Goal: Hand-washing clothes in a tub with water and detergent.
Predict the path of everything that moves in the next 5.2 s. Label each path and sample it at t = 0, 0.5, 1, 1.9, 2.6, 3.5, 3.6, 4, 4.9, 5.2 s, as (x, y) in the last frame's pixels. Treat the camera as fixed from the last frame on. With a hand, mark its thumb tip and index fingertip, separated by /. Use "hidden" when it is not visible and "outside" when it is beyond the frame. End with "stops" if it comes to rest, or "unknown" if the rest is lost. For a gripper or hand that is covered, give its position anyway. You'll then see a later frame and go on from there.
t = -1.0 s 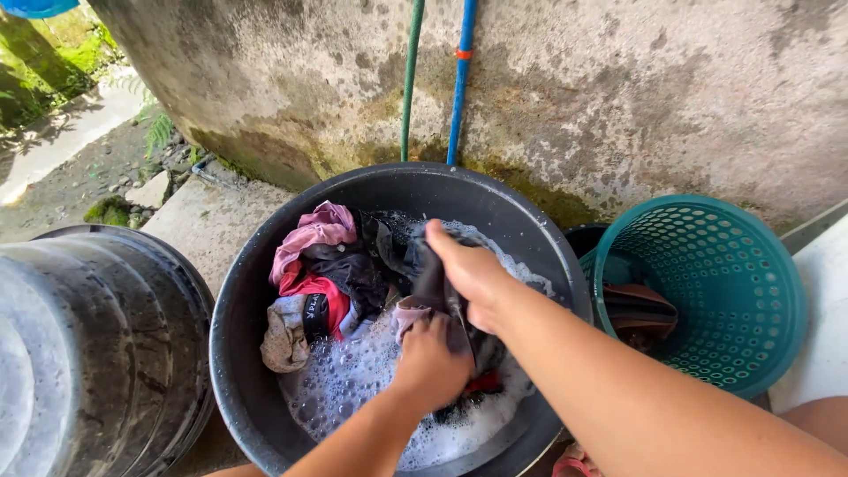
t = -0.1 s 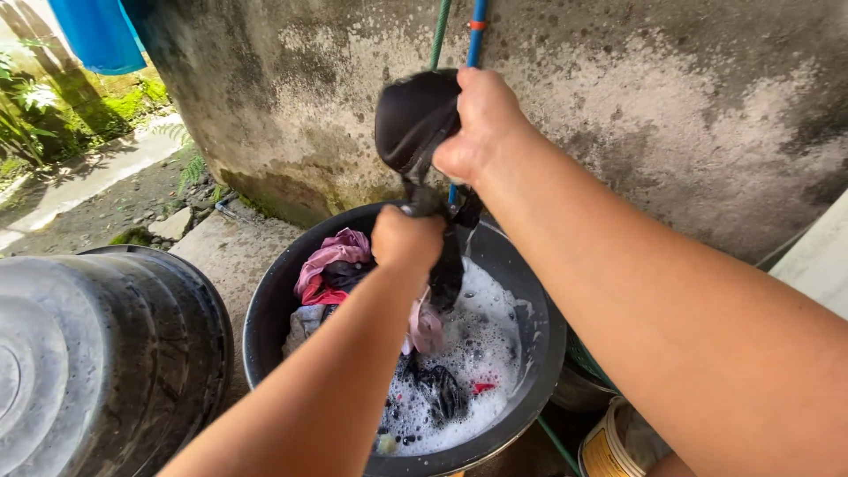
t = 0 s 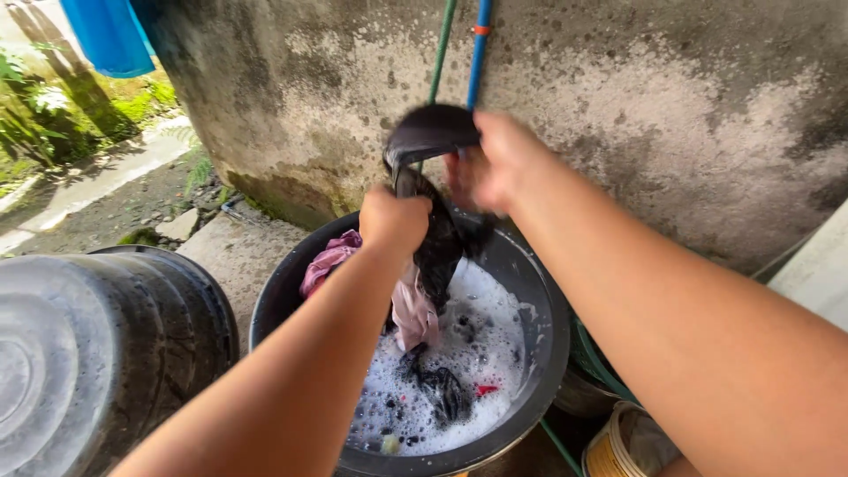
bunch of wet black, beige and pink bras: (429, 212) (449, 165) (456, 205) (458, 250) (470, 332) (474, 252) (467, 249) (479, 254) (469, 281) (469, 330)
left hand: (432, 200)/(400, 200) outside/(468, 25) (471, 126)/(463, 147) (466, 195)/(424, 191) (464, 367)/(451, 329) (455, 175)/(483, 194) (448, 175)/(463, 186) (454, 188)/(459, 210) (473, 231)/(446, 240) (475, 390)/(450, 325)
right hand: (476, 117)/(456, 143) (490, 127)/(511, 101) (478, 181)/(470, 185) (487, 190)/(487, 233) (484, 379)/(488, 305) (467, 203)/(463, 187) (477, 194)/(472, 189) (533, 209)/(474, 228) (489, 236)/(487, 262) (474, 363)/(467, 307)

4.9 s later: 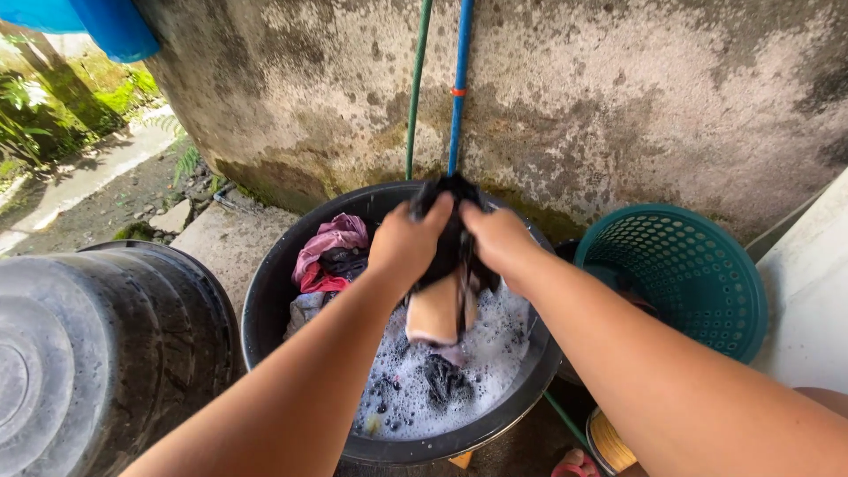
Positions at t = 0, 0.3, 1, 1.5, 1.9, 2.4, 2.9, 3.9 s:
bunch of wet black, beige and pink bras: (447, 258) (451, 308) (441, 302) (443, 200) (376, 270) (439, 324) (436, 353) (455, 212)
left hand: (447, 206)/(421, 217) (460, 368)/(432, 305) (452, 261)/(428, 245) (418, 136)/(410, 162) (366, 220)/(416, 243) (429, 297)/(419, 289) (438, 324)/(413, 306) (426, 68)/(405, 115)
right hand: (465, 211)/(465, 238) (457, 341)/(449, 285) (462, 293)/(473, 279) (476, 191)/(440, 199) (342, 229)/(360, 255) (464, 316)/(466, 307) (462, 360)/(457, 348) (483, 90)/(453, 102)

